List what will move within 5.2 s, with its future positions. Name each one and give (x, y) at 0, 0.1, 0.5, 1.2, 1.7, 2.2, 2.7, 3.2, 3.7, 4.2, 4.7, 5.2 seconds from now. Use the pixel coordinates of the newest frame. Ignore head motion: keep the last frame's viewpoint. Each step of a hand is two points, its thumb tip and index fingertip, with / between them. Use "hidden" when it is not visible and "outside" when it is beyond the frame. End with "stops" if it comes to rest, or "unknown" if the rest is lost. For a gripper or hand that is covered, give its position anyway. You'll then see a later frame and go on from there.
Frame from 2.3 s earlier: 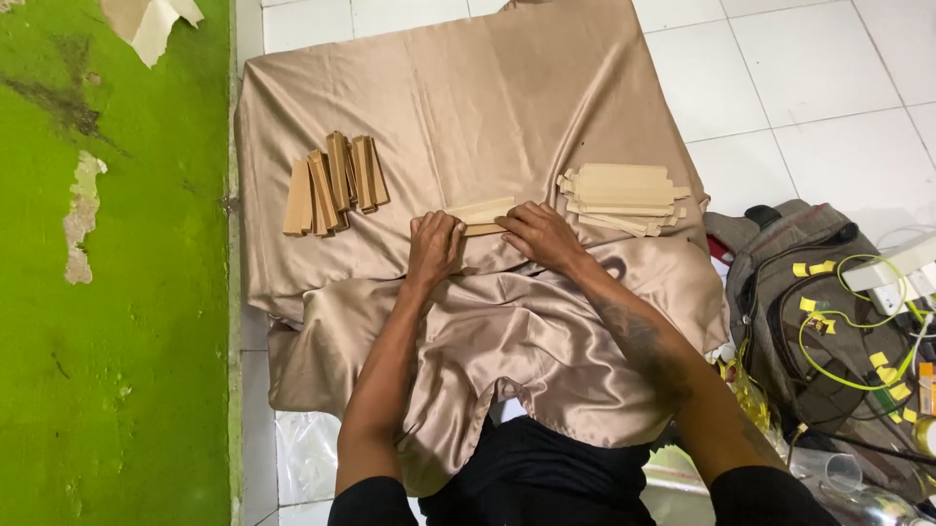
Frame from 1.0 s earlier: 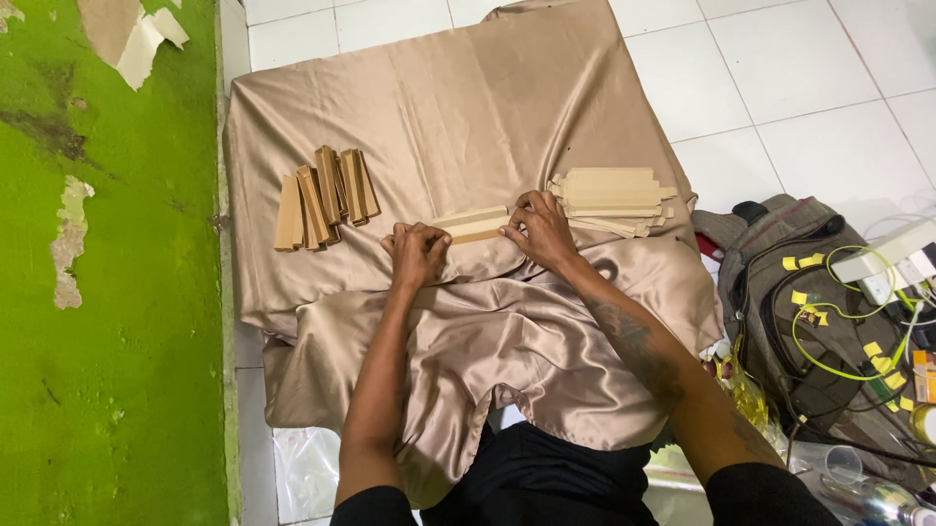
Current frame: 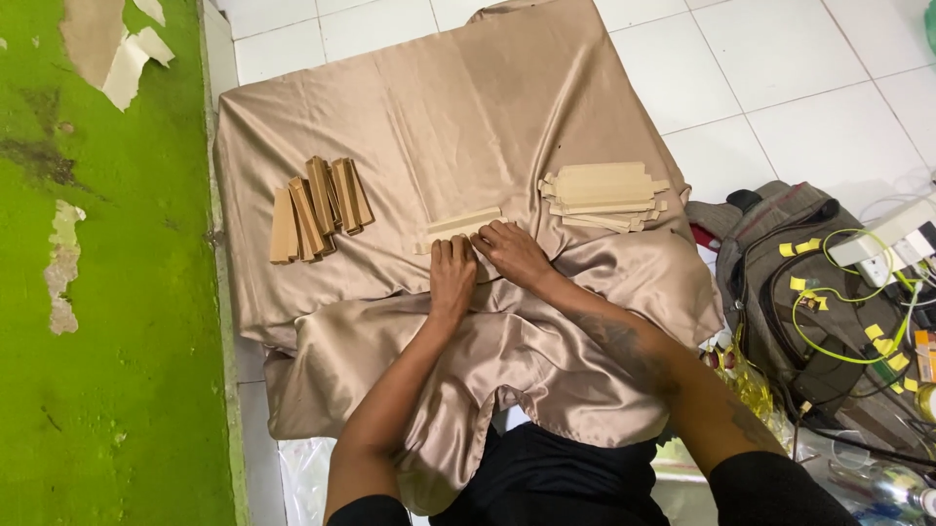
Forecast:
tan cardboard box blank: (464, 229) (462, 229) (463, 227) (463, 227) (464, 227) (465, 220) (488, 230) (488, 228) (481, 233) (475, 241) (474, 246) (470, 236)
left hand: (468, 251)/(465, 244) (466, 252)/(463, 236) (488, 288)/(463, 236) (467, 264)/(465, 233) (467, 265)/(465, 231) (488, 259)/(462, 224) (466, 250)/(479, 239) (467, 250)/(465, 247) (469, 249)/(466, 251) (467, 272)/(461, 260) (453, 259)/(458, 253) (450, 246)/(453, 246)
right hand: (483, 249)/(480, 246) (482, 251)/(474, 241) (485, 249)/(474, 235) (481, 256)/(476, 237) (482, 252)/(475, 238) (498, 243)/(501, 231) (502, 252)/(486, 236) (489, 241)/(485, 239) (493, 237)/(490, 238) (489, 256)/(485, 252) (494, 251)/(488, 248) (489, 235)/(486, 236)

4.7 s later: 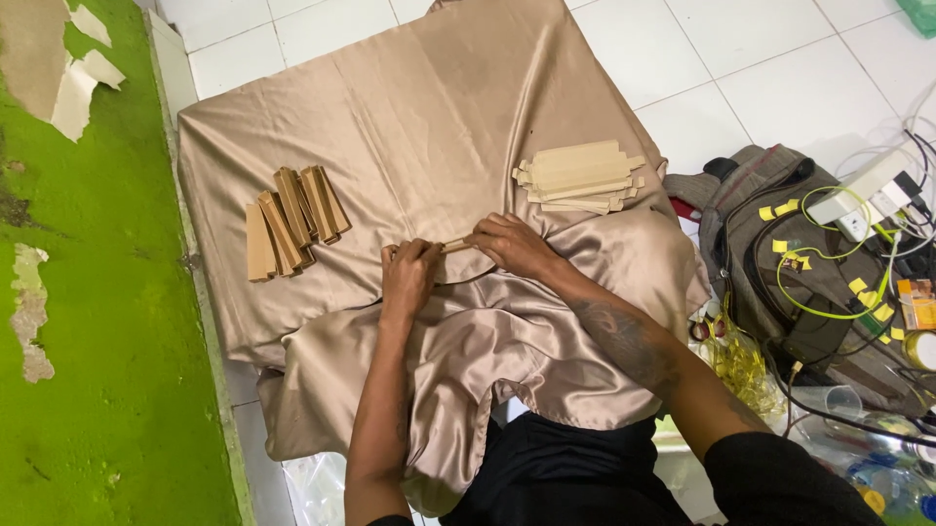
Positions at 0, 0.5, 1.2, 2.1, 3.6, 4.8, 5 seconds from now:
tan cardboard box blank: (455, 244) (450, 235) (450, 229) stops
left hand: (435, 259)/(440, 253) (431, 246)/(433, 246) (446, 255)/(446, 236) (445, 261)/(441, 237) (314, 331)/(275, 350) (453, 241)/(454, 239) (452, 236)/(450, 233)

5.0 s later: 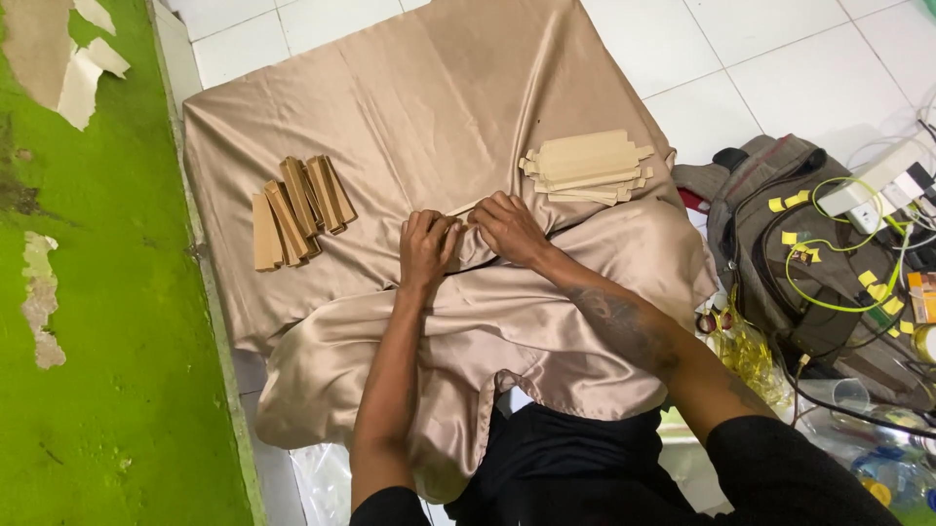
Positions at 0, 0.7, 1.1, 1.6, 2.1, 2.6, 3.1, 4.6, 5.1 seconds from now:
left hand: (457, 228)/(455, 226) (451, 241)/(444, 224) (453, 238)/(445, 226) (442, 224)/(417, 199) (454, 272)/(453, 235) (456, 271)/(453, 236) (455, 270)/(458, 245) (446, 247)/(447, 243) (448, 243)/(451, 239)
right hand: (479, 225)/(475, 224) (473, 217)/(471, 215) (479, 217)/(477, 191) (472, 215)/(477, 172) (475, 262)/(461, 234) (473, 262)/(467, 237) (476, 254)/(473, 247) (463, 240)/(464, 238) (473, 248)/(468, 248)

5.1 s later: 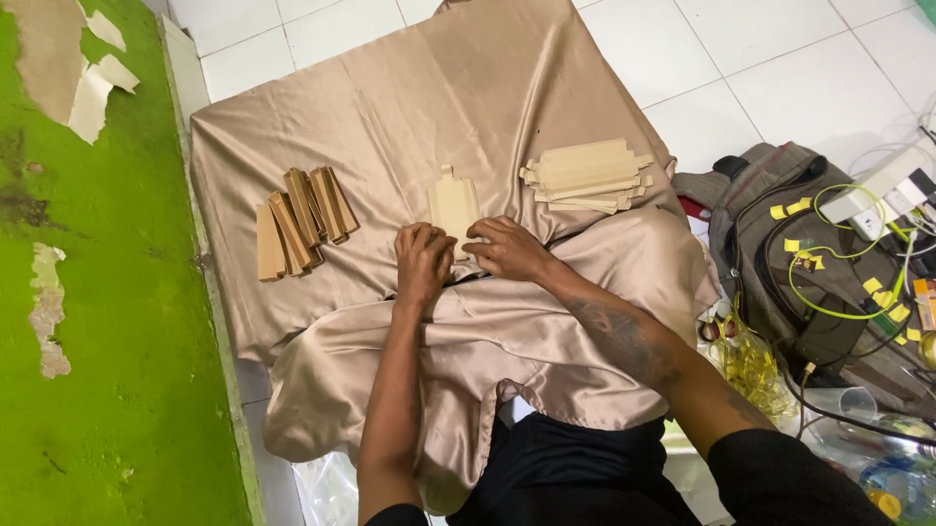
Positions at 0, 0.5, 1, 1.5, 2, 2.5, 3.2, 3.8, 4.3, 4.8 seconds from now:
tan cardboard box blank: (453, 213) (454, 214) (452, 215) (458, 215) (440, 239) (435, 202) (450, 209) (454, 213) stops
left hand: (451, 248)/(454, 244) (455, 251)/(455, 245) (457, 248)/(456, 245) (443, 257)/(441, 245) (459, 268)/(447, 243) (450, 245)/(450, 237) (443, 233)/(445, 238) (467, 251)/(456, 244) (458, 254)/(460, 251) (456, 252)/(463, 245)
right hand: (476, 252)/(471, 253) (477, 265)/(464, 250) (477, 264)/(473, 254) (475, 265)/(462, 234) (467, 261)/(458, 247) (477, 247)/(462, 223) (473, 252)/(466, 237) (473, 242)/(469, 241) (475, 246)/(473, 246) (479, 254)/(476, 253)

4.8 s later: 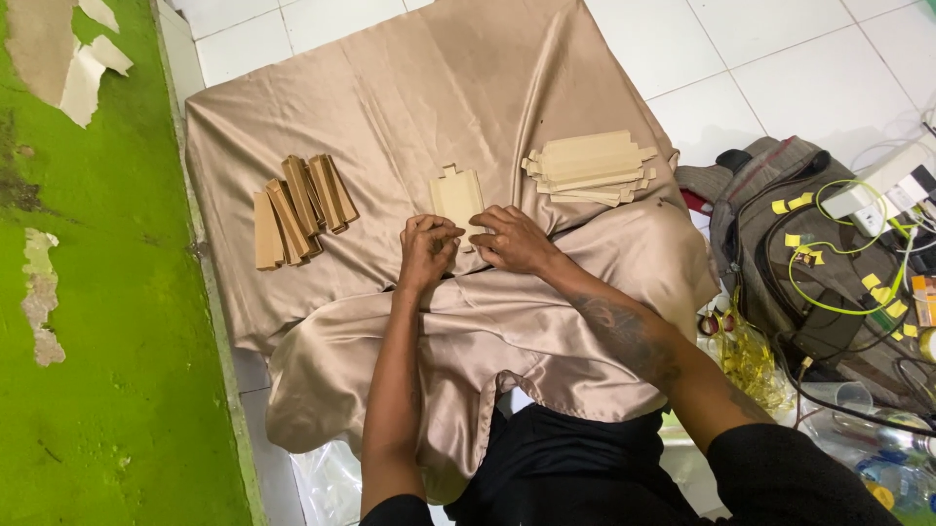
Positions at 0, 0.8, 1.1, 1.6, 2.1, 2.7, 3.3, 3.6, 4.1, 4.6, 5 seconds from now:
tan cardboard box blank: (458, 205) (449, 209) (454, 210) (457, 223) (451, 223) (458, 221) stops
left hand: (456, 244)/(463, 236) (477, 255)/(467, 251) (474, 243)/(451, 213) (423, 230)/(410, 222) (413, 231)/(407, 221) (441, 230)/(433, 228) (427, 233)/(413, 229) (424, 229)/(421, 222) (433, 235)/(428, 229) (449, 236)/(429, 232) (459, 246)/(443, 223)
right hand: (480, 246)/(477, 244) (487, 232)/(481, 234) (493, 218)/(486, 210) (490, 220)/(497, 181) (486, 220)/(481, 200) (487, 213)/(481, 215) (492, 211)/(484, 193) (489, 215)/(479, 193) (481, 218)/(480, 217) (477, 222)/(480, 220) (478, 229)/(473, 218)

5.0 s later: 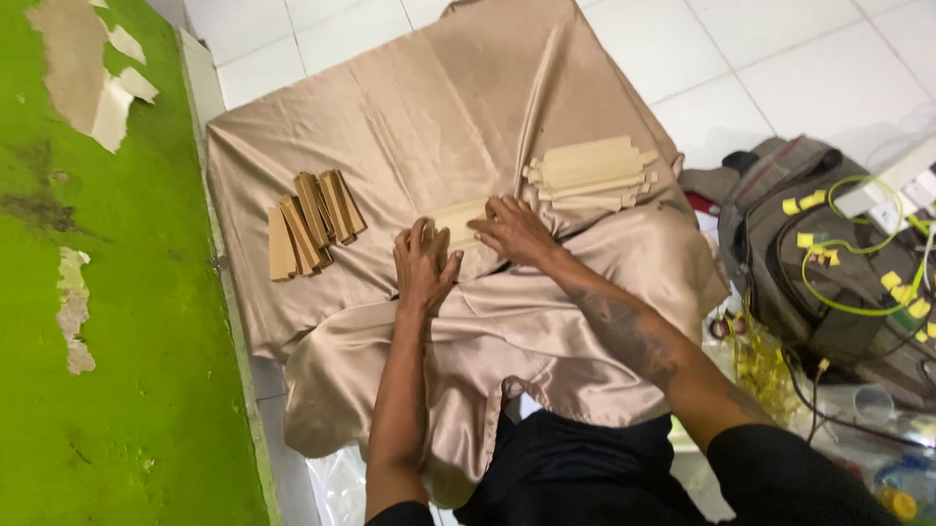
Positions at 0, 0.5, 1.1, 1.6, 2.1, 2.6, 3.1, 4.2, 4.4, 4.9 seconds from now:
left hand: (462, 254)/(446, 232) (433, 250)/(433, 230) (419, 240)/(421, 232) (441, 241)/(441, 239) (468, 263)/(450, 248) (459, 266)/(456, 255) (453, 258)/(455, 254) (434, 241)/(437, 237) stops
right hand: (480, 236)/(476, 226) (495, 223)/(487, 222) (487, 225)/(481, 221) (476, 227)/(479, 228) (479, 255)/(477, 239) (483, 259)/(486, 250) (487, 249)/(487, 248) (481, 226)/(481, 227) (478, 224)/(478, 223) (486, 222)/(484, 225)

